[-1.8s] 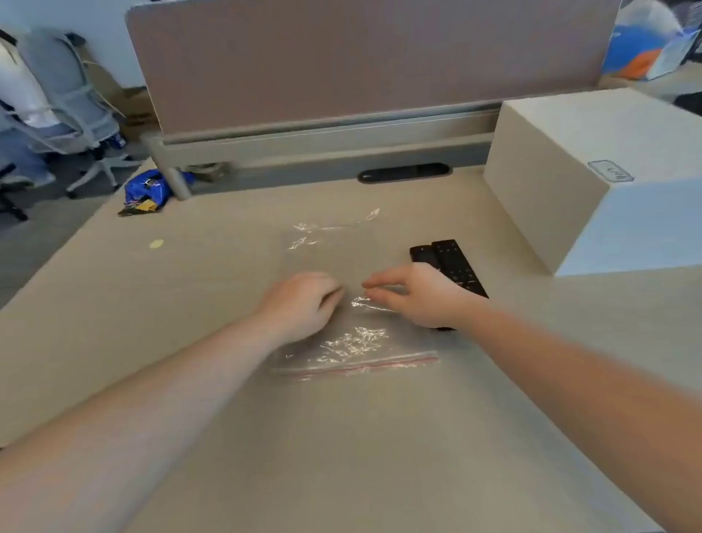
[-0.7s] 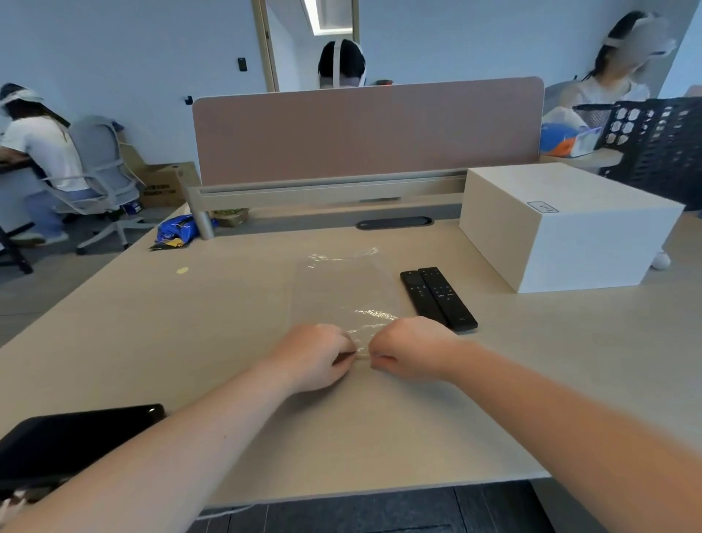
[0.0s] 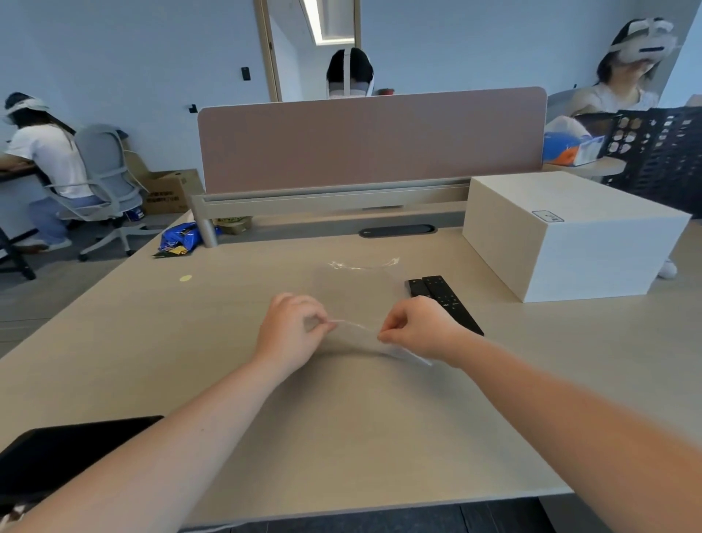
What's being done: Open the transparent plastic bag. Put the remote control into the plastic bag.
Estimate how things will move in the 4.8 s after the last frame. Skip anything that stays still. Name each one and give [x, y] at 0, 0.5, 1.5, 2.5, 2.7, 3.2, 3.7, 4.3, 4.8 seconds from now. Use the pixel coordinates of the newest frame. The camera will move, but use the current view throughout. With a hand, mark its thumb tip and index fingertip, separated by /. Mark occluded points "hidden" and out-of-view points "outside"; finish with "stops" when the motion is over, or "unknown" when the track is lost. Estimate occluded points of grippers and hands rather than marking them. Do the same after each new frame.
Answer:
transparent zip plastic bag: [360, 308] [362, 311] [365, 311] [359, 297] [355, 299] [355, 298] [351, 300] [341, 296] [363, 295]
shorter black remote control: [418, 289] [418, 289] [418, 289] [418, 289] [418, 289] [419, 299] [414, 301] [376, 318] [375, 320]
left hand: [334, 324]/[327, 320] [346, 308]/[322, 283] [350, 321]/[355, 331] [346, 306]/[335, 313] [339, 306]/[335, 315] [335, 310]/[333, 317] [330, 324]/[328, 332] [316, 306]/[319, 309] [362, 315]/[361, 313]
right hand: [380, 335]/[384, 333] [366, 322]/[362, 338] [363, 316]/[362, 321] [372, 291]/[372, 282] [426, 303]/[428, 295] [422, 321]/[426, 309] [430, 316]/[428, 305] [393, 325]/[384, 318] [377, 326]/[384, 328]

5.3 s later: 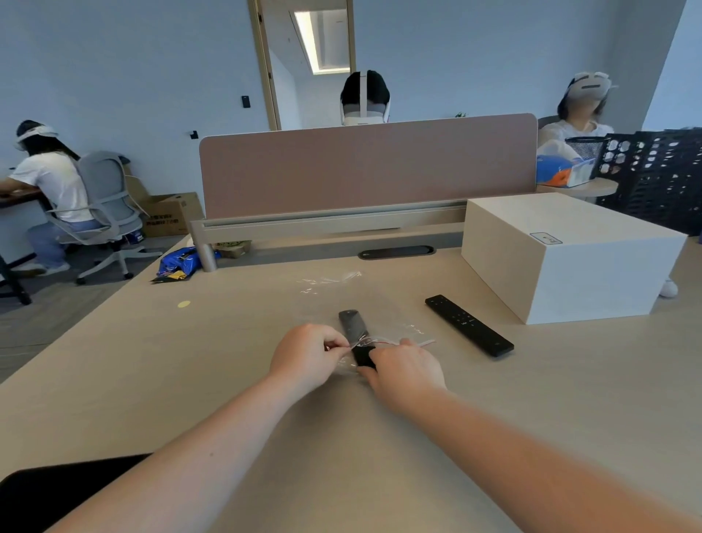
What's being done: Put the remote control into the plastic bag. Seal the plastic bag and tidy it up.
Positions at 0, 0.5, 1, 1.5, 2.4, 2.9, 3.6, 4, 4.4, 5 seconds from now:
transparent zip plastic bag: [353, 319] [336, 313] [340, 311] [341, 317] [338, 320] [337, 315] [335, 313] [335, 311] [334, 314] [341, 316]
shorter black remote control: [358, 336] [327, 324] [330, 322] [330, 324] [330, 324] [330, 324] [330, 324] [330, 324] [330, 324] [337, 328]
longer black remote control: [468, 325] [468, 325] [468, 325] [463, 321] [400, 347] [373, 335] [354, 320] [348, 314] [347, 312] [357, 317]
left hand: [350, 345]/[350, 347] [338, 341]/[343, 339] [332, 341]/[335, 340] [337, 346]/[343, 349] [331, 322]/[336, 326] [336, 325]/[339, 325] [335, 336]/[340, 341] [333, 338]/[337, 344] [348, 368]/[340, 349] [328, 350]/[325, 351]
right hand: [364, 361]/[375, 360] [356, 345]/[350, 343] [343, 340]/[356, 342] [472, 343]/[483, 333] [421, 354]/[412, 346] [374, 352]/[385, 340] [393, 358]/[384, 357] [382, 355]/[366, 341] [415, 336]/[394, 328] [411, 331]/[406, 332]

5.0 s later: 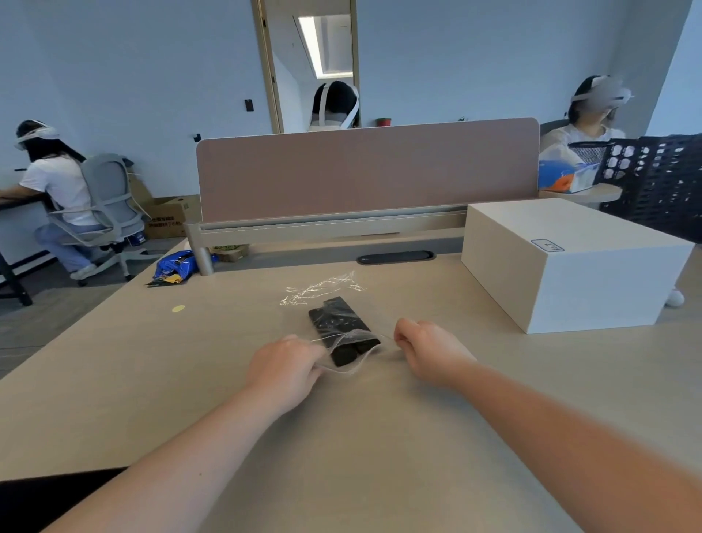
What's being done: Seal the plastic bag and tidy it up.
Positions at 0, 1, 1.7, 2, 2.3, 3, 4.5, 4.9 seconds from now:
transparent zip plastic bag: [336, 323] [354, 344] [355, 342] [358, 341] [359, 341] [362, 343] [363, 348] [365, 351]
shorter black remote control: [330, 336] [343, 345] [345, 338] [347, 337] [346, 336] [355, 357] stops
longer black remote control: [352, 324] [369, 343] [369, 340] [371, 339] [371, 338] [379, 345] stops
left hand: [321, 358]/[319, 360] [369, 378]/[370, 385] [383, 374]/[383, 383] [383, 375]/[377, 385] [379, 368]/[373, 384] [348, 381]/[343, 387] [338, 387]/[324, 397] [319, 395]/[314, 403]
right hand: [407, 339]/[402, 341] [396, 372]/[393, 364] [397, 374]/[402, 384] [399, 371]/[407, 381] [391, 371]/[403, 382] [410, 361]/[420, 370] [467, 403]/[459, 400] [460, 372]/[447, 373]

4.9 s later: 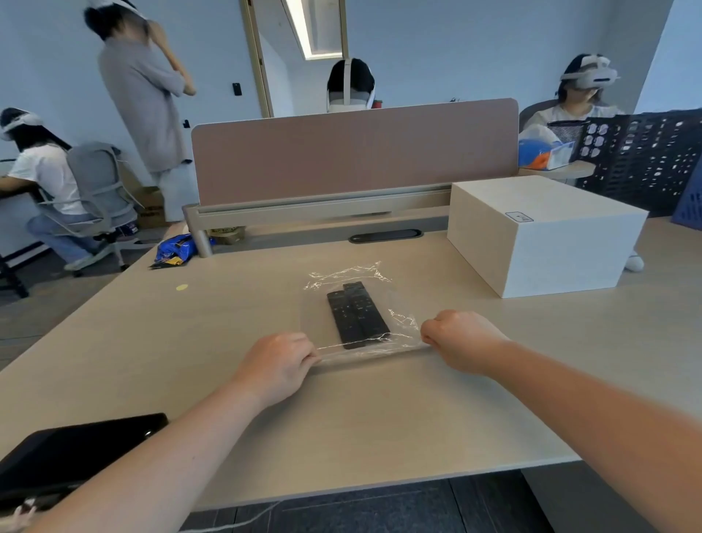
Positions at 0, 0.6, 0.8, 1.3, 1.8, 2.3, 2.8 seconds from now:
transparent zip plastic bag: [355, 314] [356, 316] [358, 317] [358, 323] [383, 309] [422, 283] [423, 269]
shorter black remote control: [344, 319] [344, 319] [346, 318] [346, 320] [371, 304] [409, 279] [415, 265]
longer black remote control: [367, 311] [367, 309] [367, 310] [368, 312] [394, 299] [429, 273] [433, 260]
left hand: [316, 351]/[311, 359] [315, 361]/[303, 365] [312, 362]/[307, 361] [302, 312]/[294, 327] [314, 289]/[308, 304] [341, 272]/[333, 287] [349, 267]/[338, 280]
right hand: [440, 330]/[429, 332] [434, 337]/[427, 339] [433, 309]/[417, 304] [387, 286]/[404, 279] [420, 272]/[414, 260] [447, 249]/[440, 239] [449, 238]/[445, 235]

